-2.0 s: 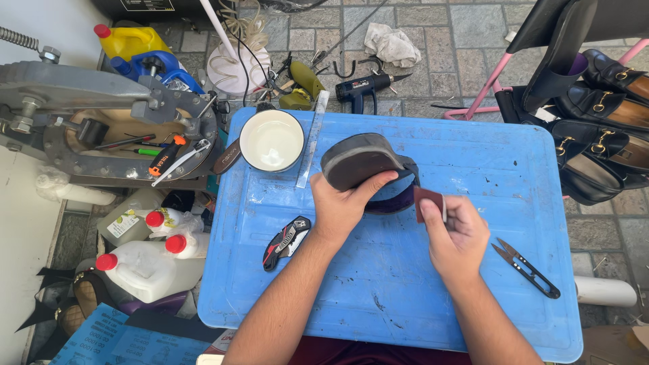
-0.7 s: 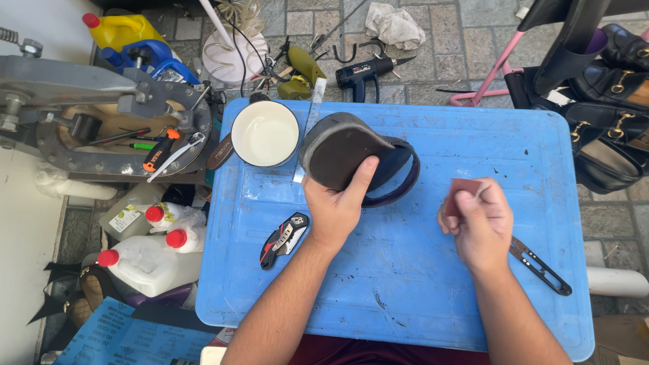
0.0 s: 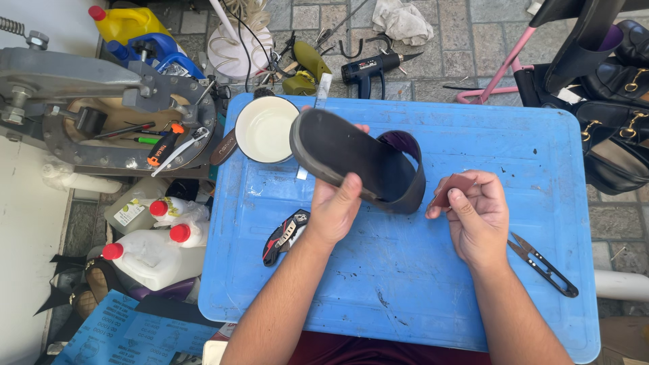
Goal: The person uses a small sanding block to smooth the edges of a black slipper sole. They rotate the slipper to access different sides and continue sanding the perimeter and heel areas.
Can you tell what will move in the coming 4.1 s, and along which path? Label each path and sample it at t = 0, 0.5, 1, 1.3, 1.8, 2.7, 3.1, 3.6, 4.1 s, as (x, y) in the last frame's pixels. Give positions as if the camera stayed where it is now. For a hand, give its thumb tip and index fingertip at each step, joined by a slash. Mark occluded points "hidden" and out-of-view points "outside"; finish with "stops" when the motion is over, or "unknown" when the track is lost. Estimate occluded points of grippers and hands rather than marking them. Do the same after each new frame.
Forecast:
black slide slipper: (357, 162) (381, 172) (391, 177) (388, 175) (385, 171) stops
small reddish-brown sanding block: (453, 190) (451, 185) (460, 170) (449, 176) (433, 185) (424, 184) (440, 171) (423, 187) (448, 171)
left hand: (356, 174)/(335, 120) (423, 215)/(359, 168) (426, 211)/(373, 177) (424, 207)/(372, 172) (420, 203)/(370, 165) (420, 196)/(370, 159) (420, 197)/(371, 162) (417, 194)/(366, 158) (416, 195)/(367, 158)
right hand: (455, 193)/(461, 180) (450, 189)/(457, 181) (455, 174)/(460, 167) (442, 180)/(454, 176) (428, 191)/(436, 183) (423, 186)/(423, 179) (436, 175)/(437, 172) (422, 188)/(421, 183) (450, 175)/(450, 173)

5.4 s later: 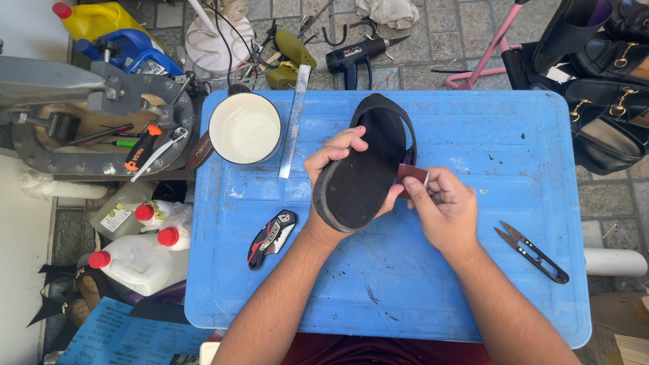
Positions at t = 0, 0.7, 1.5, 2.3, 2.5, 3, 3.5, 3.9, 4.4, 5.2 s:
small reddish-brown sanding block: (411, 176) (427, 164) (456, 164) (418, 175) (426, 170) (416, 173) (413, 179) (423, 171) (429, 161) (427, 162)
left hand: (403, 190)/(347, 155) (406, 198)/(356, 163) (403, 189)/(347, 155) (407, 200)/(351, 160) (408, 205)/(351, 163) (413, 204)/(350, 160) (409, 202)/(345, 156) (416, 205)/(355, 157) (414, 209)/(353, 161) (409, 214)/(349, 160)
right hand: (410, 181)/(411, 183) (426, 168)/(427, 170) (458, 165)/(457, 171) (416, 176)/(420, 179) (423, 170)/(426, 173) (415, 175)/(421, 178) (411, 181)/(416, 183) (422, 172)/(427, 173) (427, 164)/(430, 167) (427, 164)/(430, 171)

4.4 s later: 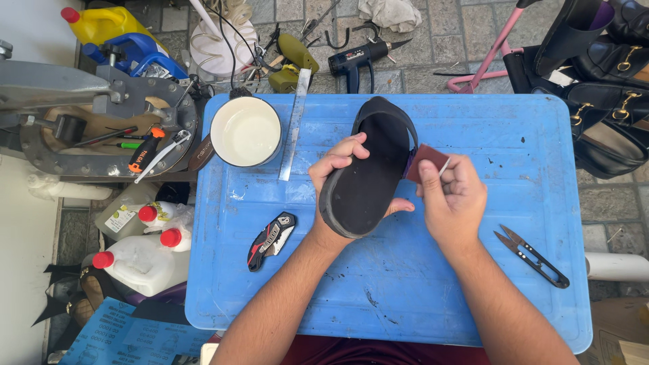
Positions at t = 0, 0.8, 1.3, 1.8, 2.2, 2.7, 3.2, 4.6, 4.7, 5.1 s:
black slide slipper: (369, 167) (366, 167) (364, 164) (352, 161) (369, 169) (417, 196) (411, 198) (406, 207) stops
small reddish-brown sanding block: (427, 163) (426, 164) (423, 164) (468, 176) (463, 184) (466, 170) (461, 169) (438, 200) stops
left hand: (411, 211)/(350, 163) (406, 216)/(346, 161) (405, 211)/(344, 160) (379, 200)/(314, 143) (399, 218)/(336, 158) (375, 218)/(401, 208) (413, 191)/(432, 167) (411, 197)/(432, 183) stops
right hand: (425, 166)/(429, 169) (425, 166)/(429, 173) (421, 166)/(424, 173) (471, 172)/(464, 166) (465, 179)/(456, 179) (470, 165)/(462, 163) (459, 166)/(459, 165) (428, 200)/(436, 195) stops

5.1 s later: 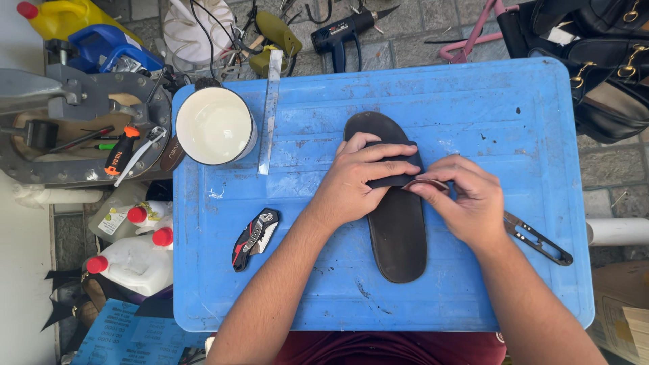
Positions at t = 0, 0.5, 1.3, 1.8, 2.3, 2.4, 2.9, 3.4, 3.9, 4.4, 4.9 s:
small reddish-brown sanding block: (426, 185) (425, 185) (436, 185) (452, 176) (425, 177) (423, 176) (422, 180) (425, 181) (454, 163) (418, 181) (415, 179)
left hand: (394, 185)/(415, 169) (396, 187)/(414, 170) (395, 185)/(414, 170) (385, 190)/(401, 168) (397, 189)/(406, 166) stops
right hand: (416, 187)/(420, 179) (413, 188)/(418, 178) (425, 190)/(431, 183) (449, 176)/(453, 170) (421, 185)/(423, 175) (420, 183)/(421, 176) (415, 186)/(424, 181) (418, 185)/(425, 180) (443, 168)/(447, 158) (413, 186)/(418, 179) (413, 182)/(418, 177)

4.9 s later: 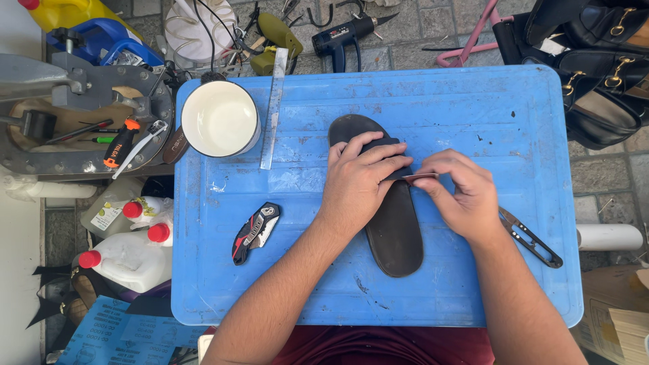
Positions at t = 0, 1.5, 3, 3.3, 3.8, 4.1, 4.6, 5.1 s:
small reddish-brown sanding block: (420, 177) (413, 176) (455, 166) (452, 167) (449, 168) (453, 169) (444, 177) (429, 184)
left hand: (398, 179)/(408, 161) (401, 175)/(410, 160) (399, 177)/(413, 159) (383, 166)/(390, 141) (382, 162)/(383, 137) (387, 171)/(389, 145) (403, 187)/(412, 170) (398, 193)/(402, 181)
right hand: (417, 180)/(423, 175) (410, 180)/(415, 174) (452, 171)/(453, 162) (450, 173)/(452, 163) (446, 174)/(448, 162) (450, 172)/(452, 163) (443, 181)/(442, 174) (426, 191)/(423, 180)

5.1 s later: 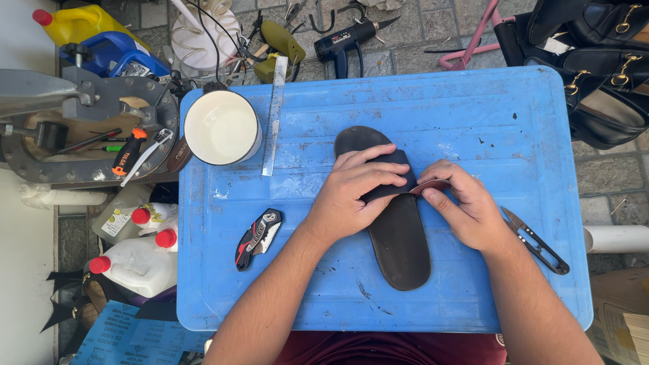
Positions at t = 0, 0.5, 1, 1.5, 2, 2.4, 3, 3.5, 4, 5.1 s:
black slide slipper: (390, 209) (391, 209) (392, 209) (389, 206) (414, 216) (436, 230) (436, 230) (435, 231) (434, 221) (370, 190)
small reddish-brown sanding block: (429, 187) (412, 192) (415, 191) (433, 180) (464, 178) (462, 172) (464, 175) (467, 176) (480, 174) (459, 190)
left hand: (397, 197)/(401, 185) (396, 195)/(401, 185) (389, 195)/(404, 185) (372, 207)/(397, 166) (380, 182)/(379, 144) (372, 165)/(395, 147) (357, 156)/(395, 146) (361, 159)/(396, 144) (391, 186)/(384, 136) (356, 183)/(341, 181)
right hand: (426, 194)/(422, 183) (406, 197)/(410, 187) (407, 197)/(411, 187) (429, 184)/(431, 177) (463, 209)/(450, 176) (463, 187)/(432, 175) (460, 187)/(429, 173) (466, 191)/(431, 173) (482, 197)/(444, 168) (419, 201)/(448, 193)

